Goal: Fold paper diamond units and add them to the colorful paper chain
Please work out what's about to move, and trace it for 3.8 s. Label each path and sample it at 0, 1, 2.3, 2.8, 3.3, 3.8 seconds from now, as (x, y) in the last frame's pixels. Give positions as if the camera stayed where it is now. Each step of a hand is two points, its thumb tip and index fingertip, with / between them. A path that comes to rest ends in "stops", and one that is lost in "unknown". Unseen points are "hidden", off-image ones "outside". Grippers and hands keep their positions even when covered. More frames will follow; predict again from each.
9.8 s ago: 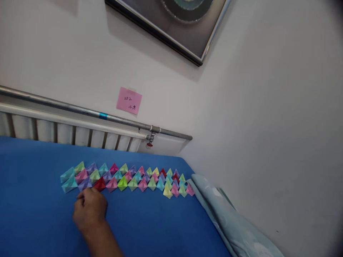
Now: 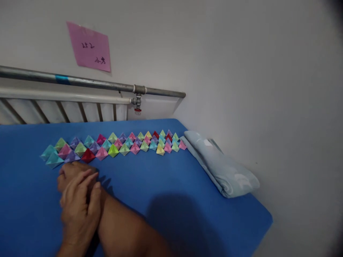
magenta paper sheet: hidden outside hidden (85, 208) (111, 193) (106, 187)
left hand: (99, 185)/(99, 176) (92, 176)/(93, 164) unknown

